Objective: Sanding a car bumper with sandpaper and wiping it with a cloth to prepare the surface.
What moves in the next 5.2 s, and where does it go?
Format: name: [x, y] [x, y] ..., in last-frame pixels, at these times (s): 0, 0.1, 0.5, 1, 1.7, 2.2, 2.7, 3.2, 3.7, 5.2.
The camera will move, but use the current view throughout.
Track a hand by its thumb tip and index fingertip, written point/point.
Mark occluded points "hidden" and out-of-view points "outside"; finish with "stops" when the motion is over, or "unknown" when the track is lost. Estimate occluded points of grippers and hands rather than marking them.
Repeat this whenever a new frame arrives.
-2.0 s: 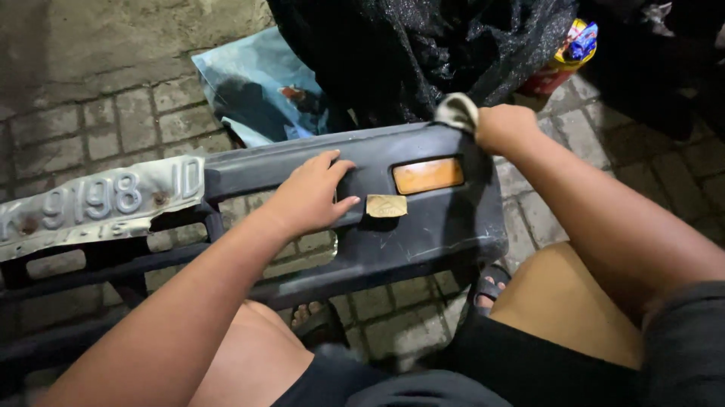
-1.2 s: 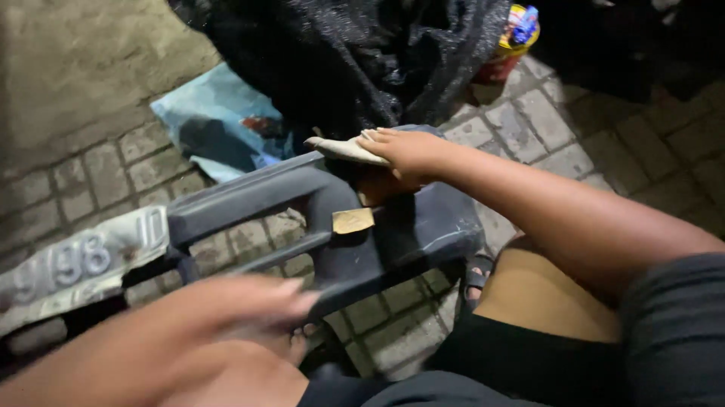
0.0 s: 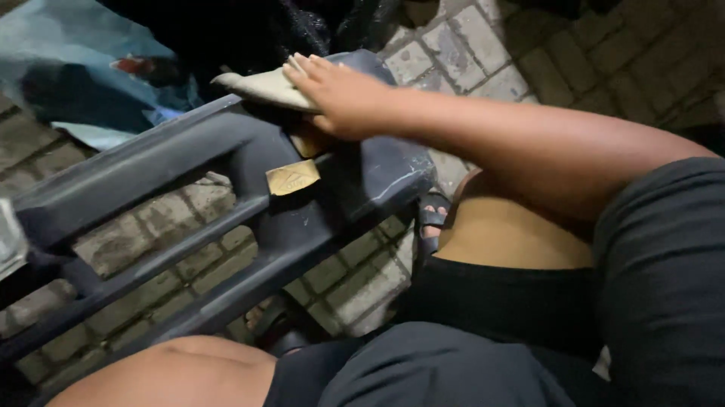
off-white cloth: [270, 88] [262, 88] [357, 34] [258, 89] [245, 142] [311, 68] [302, 84] [335, 51] [336, 42] [309, 57]
small folded tan sandpaper: [292, 177] [292, 177] [292, 177] [292, 177] [300, 182] [306, 185] [241, 136] [171, 136] [160, 130] [237, 115]
left hand: [162, 302]/[190, 273] [160, 297]/[189, 267] [151, 277]/[184, 250] unknown
right hand: [317, 119]/[284, 70] [315, 123]/[274, 81] [376, 75]/[385, 78] [307, 121]/[279, 82] [302, 142]/[247, 139] [351, 80]/[335, 68] [348, 70]/[312, 68] [363, 70]/[368, 63] [353, 58]/[361, 58] [338, 76]/[341, 73]

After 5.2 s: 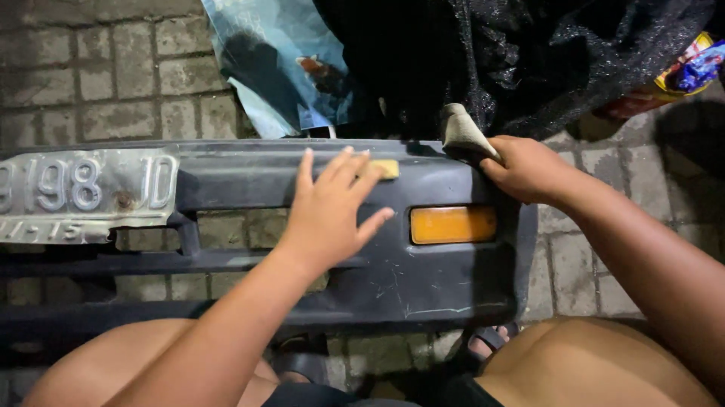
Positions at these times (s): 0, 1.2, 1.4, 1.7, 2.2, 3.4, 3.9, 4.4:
off-white cloth: [466, 132] [465, 129] [464, 129] [463, 131] [462, 130] [400, 153] [438, 151] [522, 142]
small folded tan sandpaper: [379, 170] [387, 162] [382, 159] [396, 168] [411, 164] [364, 158] [359, 164] [309, 156]
left hand: [388, 214]/[379, 173] [404, 208]/[394, 162] [408, 209]/[390, 161] [421, 202]/[399, 167] [429, 202]/[417, 162] [382, 198]/[362, 160] [383, 213]/[360, 167] [339, 192]/[309, 159]
right hand: [483, 164]/[486, 159] [481, 158]/[482, 153] [481, 159]/[482, 155] [480, 159]/[482, 157] [478, 159]/[480, 155] [427, 187]/[402, 160] [466, 187]/[453, 157] [528, 171]/[534, 150]

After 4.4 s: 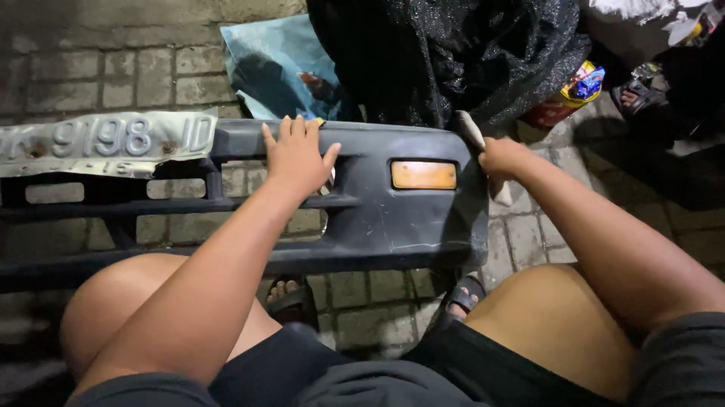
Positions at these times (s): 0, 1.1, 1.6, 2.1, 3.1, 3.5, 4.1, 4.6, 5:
off-white cloth: [473, 136] [391, 161] [428, 134] [384, 177] [437, 145] stops
small folded tan sandpaper: [315, 122] [330, 123] [332, 122] [329, 123] [342, 130] [337, 129] [359, 144] [355, 140] [342, 130]
left hand: [337, 150]/[314, 126] [347, 146]/[328, 122] [346, 146]/[328, 123] [347, 146]/[327, 122] [356, 154]/[339, 129] [352, 156]/[334, 127] [372, 175]/[363, 137] [370, 174]/[356, 134] [358, 157]/[337, 125]
right hand: [480, 157]/[483, 143] [417, 186]/[379, 157] [461, 153]/[433, 122] [415, 208]/[373, 188] [463, 171]/[447, 134] [464, 172]/[447, 133] [461, 176]/[447, 132] stops

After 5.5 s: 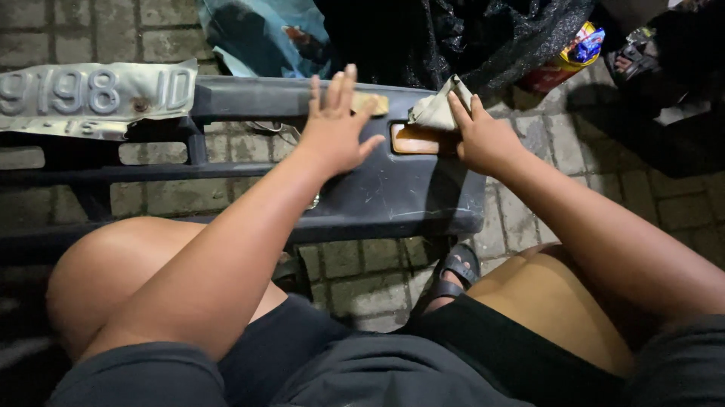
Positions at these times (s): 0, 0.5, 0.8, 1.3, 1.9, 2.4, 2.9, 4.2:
off-white cloth: [437, 107] [439, 108] [438, 108] [438, 104] [376, 121] [460, 95] [375, 160] [381, 135]
small folded tan sandpaper: [369, 104] [364, 95] [379, 111] [336, 87] [321, 85] [321, 88] [308, 27] [412, 160]
left hand: [384, 138]/[377, 98] [381, 116]/[369, 85] [385, 140]/[381, 110] [332, 100]/[330, 94] [311, 93]/[313, 93] [312, 93]/[316, 90] [291, 42]/[299, 28] [399, 161]/[399, 156]
right hand: [464, 145]/[453, 94] [464, 147]/[453, 94] [464, 144]/[453, 94] [453, 131]/[450, 90] [408, 141]/[366, 119] [480, 115]/[475, 93] [416, 147]/[382, 127] [419, 181]/[416, 156]

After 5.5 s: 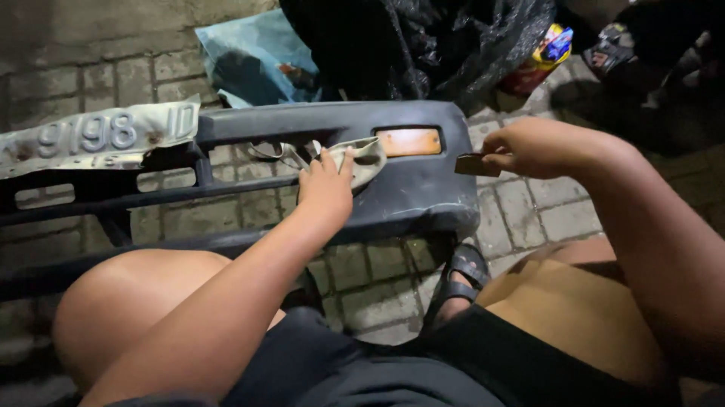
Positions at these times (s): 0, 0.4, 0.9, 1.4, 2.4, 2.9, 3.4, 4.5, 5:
off-white cloth: [358, 159] [354, 157] [342, 89] [315, 81] [319, 97] stops
small folded tan sandpaper: [477, 165] [481, 171] [440, 107] [445, 93] [376, 139] [373, 213] [383, 180] [397, 191] [410, 176]
left hand: [343, 192]/[349, 151] [344, 188]/[332, 163] [328, 117]/[319, 94] [312, 108]/[308, 81] [321, 118]/[314, 96] stops
right hand: [490, 164]/[493, 168] [502, 169]/[489, 158] [441, 115]/[446, 109] [453, 102]/[446, 94] [385, 137]/[383, 131] [387, 209]/[371, 195] [392, 178]/[396, 168] [404, 190]/[405, 185] [418, 176]/[424, 172]

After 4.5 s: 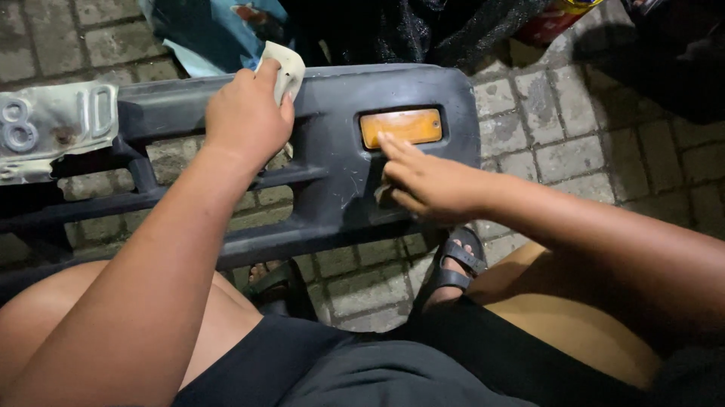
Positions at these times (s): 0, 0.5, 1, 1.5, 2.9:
small folded tan sandpaper: [385, 196] [402, 167] [372, 171] [361, 187] [353, 137]
left hand: [289, 99]/[273, 74] [287, 96]/[274, 72] [287, 97]/[274, 72] [287, 98]/[275, 70] [283, 88]/[271, 57]
right hand: [394, 196]/[395, 188] [412, 169]/[419, 162] [385, 175]/[392, 164] [373, 193]/[373, 173] [364, 144]/[366, 135]

